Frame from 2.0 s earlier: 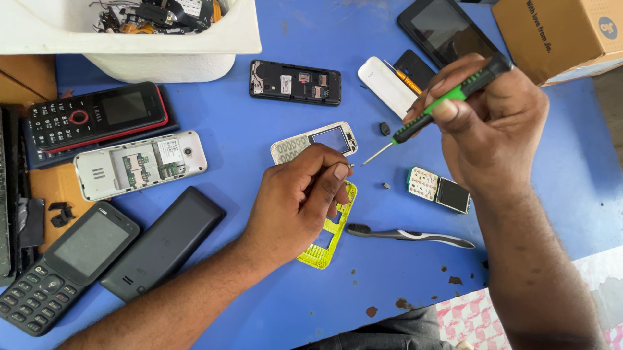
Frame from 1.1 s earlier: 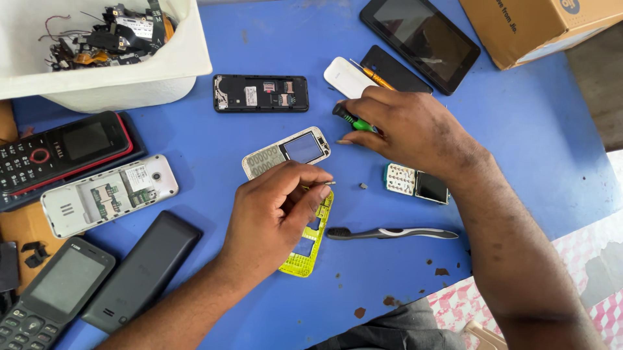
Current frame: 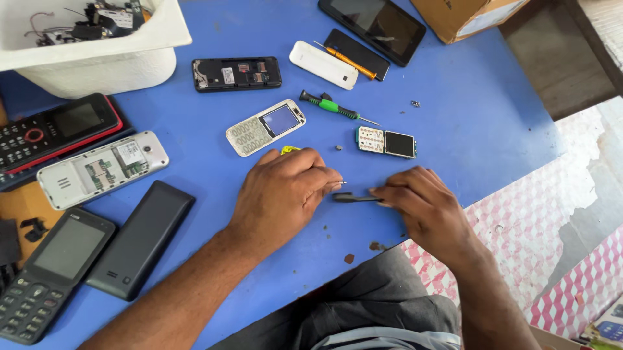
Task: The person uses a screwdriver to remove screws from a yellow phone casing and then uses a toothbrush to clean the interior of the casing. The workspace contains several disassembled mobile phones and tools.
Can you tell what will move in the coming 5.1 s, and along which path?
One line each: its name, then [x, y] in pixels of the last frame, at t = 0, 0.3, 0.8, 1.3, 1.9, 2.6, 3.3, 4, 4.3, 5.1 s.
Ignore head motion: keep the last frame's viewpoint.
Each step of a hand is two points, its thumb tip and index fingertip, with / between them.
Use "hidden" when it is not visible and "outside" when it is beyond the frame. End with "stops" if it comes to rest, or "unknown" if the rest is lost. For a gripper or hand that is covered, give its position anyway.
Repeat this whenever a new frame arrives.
black and white toothbrush: [387, 198] [396, 209] [415, 187] [402, 187] [398, 191] [399, 186] [397, 186] [393, 192] [401, 193] [406, 182]
tiny metal phone component: [343, 183] [354, 195] [352, 199] [350, 193] [352, 192] [344, 188] [342, 188] [343, 190] [342, 190] [342, 185]
left hand: [334, 190]/[334, 184] [347, 199]/[346, 196] [351, 205]/[351, 198] [346, 199]/[348, 193] [343, 195]/[346, 190] [340, 195]/[343, 185] [338, 195]/[342, 183] [338, 196]/[341, 186] [338, 196]/[340, 185] [337, 188]/[340, 180]
right hand: [390, 201]/[381, 193] [405, 209]/[394, 200] [420, 186]/[400, 177] [413, 188]/[395, 180] [407, 186]/[393, 179] [401, 186]/[382, 178] [403, 188]/[387, 178] [399, 194]/[385, 183] [413, 196]/[388, 183] [417, 186]/[396, 171]

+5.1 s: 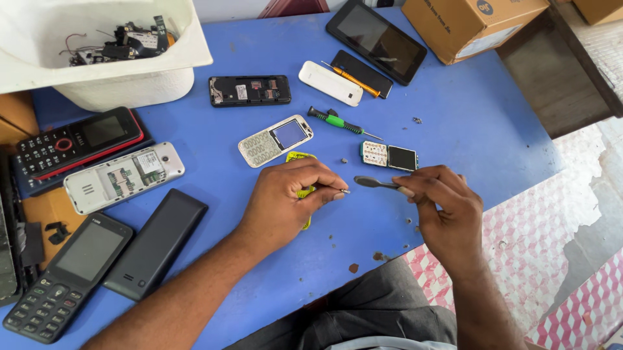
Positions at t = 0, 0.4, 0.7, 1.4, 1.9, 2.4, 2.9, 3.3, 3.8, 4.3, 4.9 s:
black and white toothbrush: [408, 191] [410, 190] [401, 185] [397, 180] [403, 180] [390, 185] [386, 185] [389, 187] [397, 190] [397, 190] [397, 180]
left hand: [341, 195]/[344, 187] [341, 195]/[344, 187] [341, 193]/[341, 186] [337, 192]/[339, 188] [340, 195]/[340, 189] [337, 195]/[338, 188] [336, 200]/[339, 191] [340, 201]/[342, 194] [344, 203]/[343, 195] [347, 202]/[348, 180] [339, 193]/[326, 173]
right hand: [418, 194]/[398, 180] [409, 189]/[396, 178] [401, 184]/[390, 174] [400, 180]/[390, 175] [400, 180]/[389, 171] [392, 185]/[384, 176] [388, 187]/[374, 179] [388, 186]/[376, 179] [396, 186]/[387, 179] [393, 185]/[386, 178] [393, 177]/[388, 169]

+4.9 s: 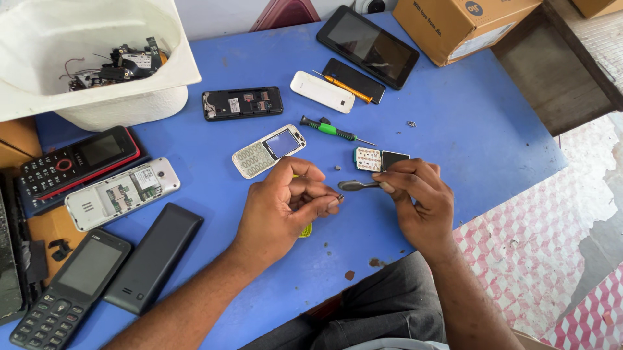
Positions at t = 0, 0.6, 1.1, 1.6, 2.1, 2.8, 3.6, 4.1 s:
black and white toothbrush: [388, 186] [393, 186] [388, 188] [339, 143] [338, 154] [339, 158] [340, 157] [345, 154]
tiny metal phone component: [340, 197] [336, 195] [322, 175] [290, 146] [290, 151] [290, 154] [290, 159] [293, 160]
left hand: [330, 200]/[317, 181] [325, 195]/[310, 176] [312, 182]/[320, 174] [283, 154]/[262, 139] [285, 158]/[268, 139] [284, 157]/[276, 146] [286, 164]/[275, 153] [286, 162]/[277, 145]
right hand: [384, 183]/[379, 175] [391, 184]/[385, 177] [344, 190]/[342, 164] [304, 159]/[292, 136] [300, 161]/[295, 142] [300, 164]/[296, 145] [304, 166]/[299, 151] [307, 168]/[302, 157]

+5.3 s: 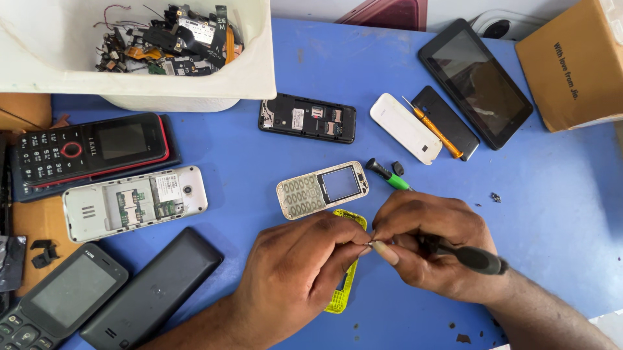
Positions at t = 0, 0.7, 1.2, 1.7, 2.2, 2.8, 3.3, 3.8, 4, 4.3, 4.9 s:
black and white toothbrush: [440, 249] [434, 244] [441, 238] [437, 233] [428, 236] [441, 267] [440, 266] [433, 268] [431, 274] [426, 280] [424, 282]
left hand: [362, 248]/[357, 236] [361, 243]/[350, 237] [363, 255]/[356, 242] [371, 260]/[357, 247] [370, 257]/[356, 242] [364, 251]/[358, 236] [367, 250]/[358, 232] [366, 251]/[358, 232] [365, 256]/[358, 237] [371, 259]/[359, 238] [366, 255]/[352, 243]
right hand: [379, 250]/[382, 235] [375, 239]/[380, 227] [386, 243]/[384, 237] [388, 244]/[380, 245] [385, 243]/[377, 248] [384, 242]/[380, 227] [387, 239]/[380, 225] [378, 243]/[381, 226] [377, 240]/[384, 226] [376, 241]/[385, 229] [379, 238]/[385, 231]

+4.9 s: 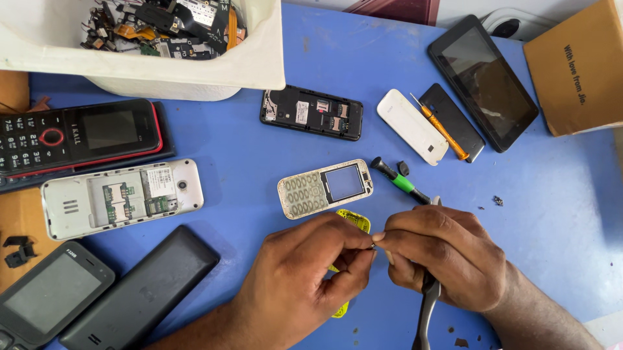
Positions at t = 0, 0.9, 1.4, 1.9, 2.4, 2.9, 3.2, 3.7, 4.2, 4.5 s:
black and white toothbrush: [431, 288] [424, 286] [419, 287] [429, 283] [427, 275] [431, 267] [438, 256] [453, 247] [459, 247] [450, 251]
tiny metal phone component: [374, 246] [371, 245] [370, 244] [369, 238] [363, 237] [364, 237] [367, 231] stops
left hand: [372, 258]/[358, 246] [369, 258]/[361, 246] [368, 255]/[356, 243] [368, 252]/[356, 246] [364, 248]/[352, 237] [365, 249]/[352, 235] [362, 239]/[355, 229] stops
right hand: [384, 240]/[392, 234] [373, 244]/[385, 230] [374, 245]/[384, 230] [376, 240]/[386, 224] [372, 244]/[377, 223] [376, 241]/[379, 225] [379, 244]/[378, 222] [395, 228]/[384, 223] [406, 229]/[389, 228] [394, 231]/[383, 226]

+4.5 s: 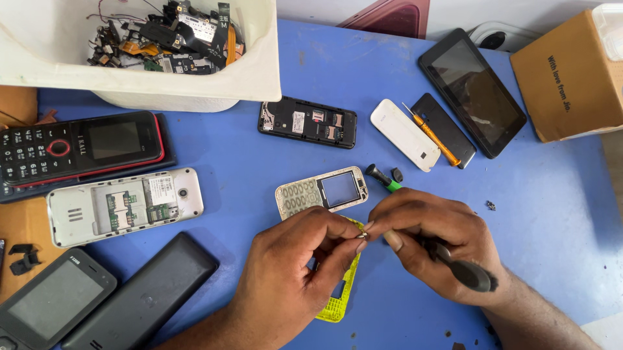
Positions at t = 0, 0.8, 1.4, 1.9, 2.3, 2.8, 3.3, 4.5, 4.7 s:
black and white toothbrush: [441, 253] [438, 249] [429, 269] [418, 283] [414, 287] [411, 286] [413, 281] [478, 227] [485, 205]
left hand: [358, 243]/[349, 236] [360, 244]/[354, 238] [361, 247]/[352, 240] [362, 251]/[351, 247] stops
right hand: [387, 235]/[376, 230] [380, 245]/[374, 224] [377, 242]/[374, 225] [368, 245]/[378, 231] [368, 242]/[375, 228] [371, 239]/[373, 227] [372, 237]/[372, 224] [413, 225]/[404, 210] [444, 206]/[432, 201]

